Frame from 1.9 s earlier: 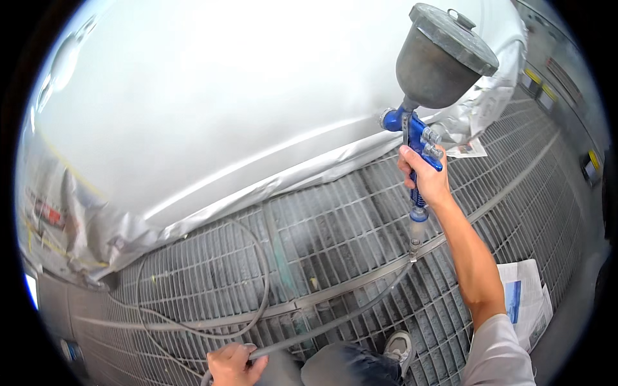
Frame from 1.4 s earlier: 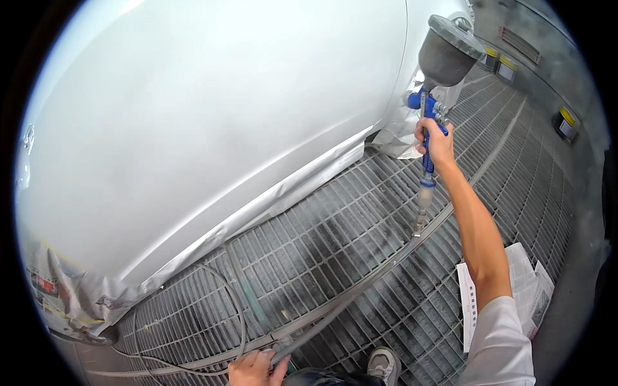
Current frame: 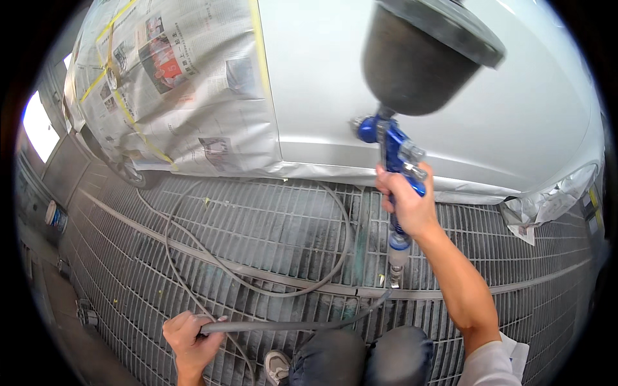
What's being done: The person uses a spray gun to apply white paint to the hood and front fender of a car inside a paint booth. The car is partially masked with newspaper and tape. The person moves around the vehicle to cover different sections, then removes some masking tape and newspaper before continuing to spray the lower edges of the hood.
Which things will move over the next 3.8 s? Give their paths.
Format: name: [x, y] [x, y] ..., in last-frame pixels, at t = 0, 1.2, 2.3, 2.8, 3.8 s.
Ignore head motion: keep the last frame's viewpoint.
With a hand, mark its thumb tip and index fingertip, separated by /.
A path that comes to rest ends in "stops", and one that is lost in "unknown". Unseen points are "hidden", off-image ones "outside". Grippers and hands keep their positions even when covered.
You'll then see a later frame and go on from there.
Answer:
blue spray gun with gray cup: [391, 137] [560, 182] [557, 163] [460, 90] [561, 128]
gray air hose: [295, 326] [452, 307] [415, 309] [304, 334] [421, 321]
left hand: [221, 320]/[207, 326] [392, 320]/[388, 310] [320, 312]/[311, 313] [205, 310]/[187, 322] [321, 322]/[306, 326]
right hand: [383, 173]/[379, 175] [552, 197]/[547, 197] [547, 185]/[543, 180] [454, 131]/[443, 131] [553, 155]/[551, 155]

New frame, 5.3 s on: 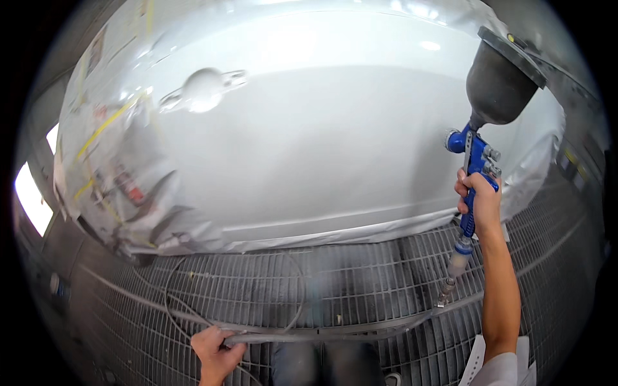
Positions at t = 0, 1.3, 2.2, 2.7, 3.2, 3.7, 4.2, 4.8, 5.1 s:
blue spray gun with gray cup: [475, 150] [229, 110] [514, 127] [546, 136] [537, 181] [497, 233] [551, 161] [565, 110] [553, 97]
gray air hose: [328, 337] [229, 356] [398, 330] [450, 303] [424, 326] [411, 344] outside outside [449, 371]
left hand: [242, 335]/[231, 339] [159, 337]/[152, 344] [296, 347]/[292, 337] [374, 345]/[374, 331] [368, 363]/[359, 363] [445, 305]/[450, 289] [522, 297]/[519, 297] unknown
right hand: [466, 177]/[461, 178] [235, 141]/[237, 142] [509, 145]/[508, 145] [541, 148]/[542, 147] [530, 191]/[525, 178] [484, 253]/[469, 232] [553, 186]/[523, 183] [563, 117]/[556, 118] [550, 104]/[549, 108]

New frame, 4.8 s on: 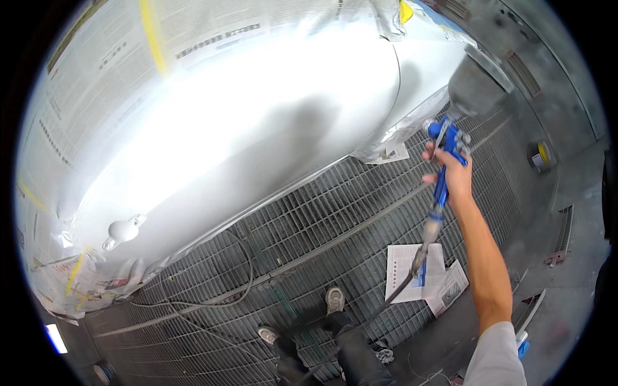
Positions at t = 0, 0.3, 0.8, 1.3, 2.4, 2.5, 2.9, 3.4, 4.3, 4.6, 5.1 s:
blue spray gun with gray cup: [450, 137] [446, 103] [378, 118] [197, 206] [154, 204] [188, 180] [355, 94] [389, 69] [74, 234] [53, 227] [106, 146]
gray air hose: [372, 318] [348, 302] [324, 337] [270, 373] [289, 371] [298, 364] [337, 332] [330, 319] outside outside [321, 366]
left hand: outside [299, 376]/[295, 373] outside/[254, 385] outside outside outside [250, 381]/[253, 385] [250, 380]/[256, 383] outside outside outside
right hand: [439, 150]/[434, 139] [436, 113]/[435, 114] [372, 132]/[377, 150] [198, 220]/[208, 236] [152, 225]/[163, 223] [185, 203]/[196, 203] [348, 108]/[354, 124] [380, 83]/[385, 100] [81, 248]/[87, 255] [58, 236]/[62, 239] [110, 160]/[117, 167]

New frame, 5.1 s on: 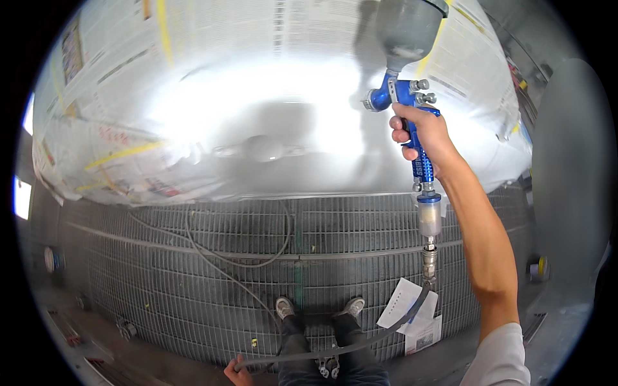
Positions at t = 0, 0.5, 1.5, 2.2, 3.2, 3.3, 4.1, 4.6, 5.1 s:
blue spray gun with gray cup: [402, 95] [500, 136] [552, 215] [569, 198] [554, 125] [554, 123] [551, 125] [544, 130] [538, 129]
gray air hose: [343, 350] [378, 330] [417, 318] [485, 270] [528, 258] [526, 255] [526, 258] [518, 259] [534, 247]
left hand: [236, 358]/[238, 367] [275, 355]/[280, 357] [350, 320]/[351, 332] [452, 291]/[450, 300] [505, 305]/[509, 307] [504, 305]/[508, 308] [500, 301]/[504, 309] [506, 295]/[510, 301] [536, 282]/[538, 286]
right hand: [394, 106]/[399, 117] [495, 143]/[496, 151] [549, 223]/[546, 212] [566, 200]/[563, 195] [555, 130]/[550, 131] [554, 128]/[549, 129] [551, 125]/[546, 125] [544, 129]/[540, 131] [539, 127]/[536, 131]

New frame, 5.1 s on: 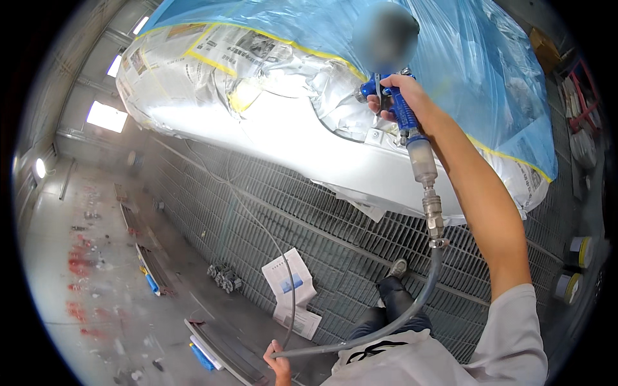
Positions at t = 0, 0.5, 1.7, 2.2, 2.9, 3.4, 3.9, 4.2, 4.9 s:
blue spray gun with gray cup: [388, 85] [443, 109] [552, 183] [536, 239] [483, 248] [453, 269] [493, 284] [456, 237] [231, 98]
gray air hose: [377, 335] [407, 330] [450, 349] [422, 348] [427, 296] [374, 338] [303, 333] [267, 315] [229, 282]
left hand: [272, 341]/[279, 354] [312, 356]/[317, 367] [366, 365]/[365, 375] [353, 369]/[353, 381] [398, 324]/[394, 327] [324, 350]/[320, 357] [237, 305]/[234, 316] [202, 278]/[201, 289] [180, 226]/[178, 237]
right hand: [383, 78]/[373, 88] [439, 106]/[437, 111] [551, 196]/[542, 191] [529, 252]/[527, 245] [475, 259]/[477, 251] [445, 282]/[446, 267] [483, 289]/[484, 277] [443, 248]/[445, 229] [229, 109]/[238, 108]

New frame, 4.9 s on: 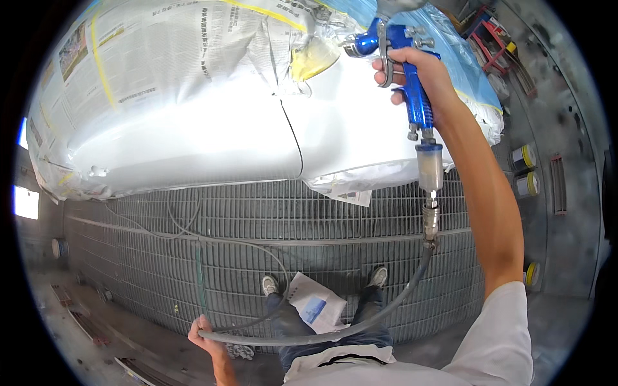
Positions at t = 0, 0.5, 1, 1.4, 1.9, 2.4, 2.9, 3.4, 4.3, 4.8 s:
blue spray gun with gray cup: [396, 41] [465, 74] [355, 98] [408, 116] [479, 135] [509, 148] [503, 155] [450, 158] [437, 167] [492, 172]
gray air hose: [333, 336] [346, 308] [305, 321] [319, 318] [375, 304] [410, 275] [413, 266] [352, 294] [337, 305] [384, 275]
left hand: [200, 315]/[206, 334] [220, 310]/[219, 329] [204, 318]/[208, 335] [214, 313]/[215, 332] [278, 303]/[270, 321] [343, 301]/[342, 306] [362, 298]/[359, 305] [276, 315]/[276, 331] [262, 317]/[262, 318] [321, 288]/[319, 293]
right hand: [397, 52]/[385, 58] [456, 83]/[455, 90] [349, 124]/[350, 130] [399, 137]/[401, 145] [473, 149]/[474, 155] [503, 156]/[502, 160] [498, 162]/[497, 161] [441, 172]/[440, 172] [430, 183]/[428, 182] [485, 179]/[483, 182]

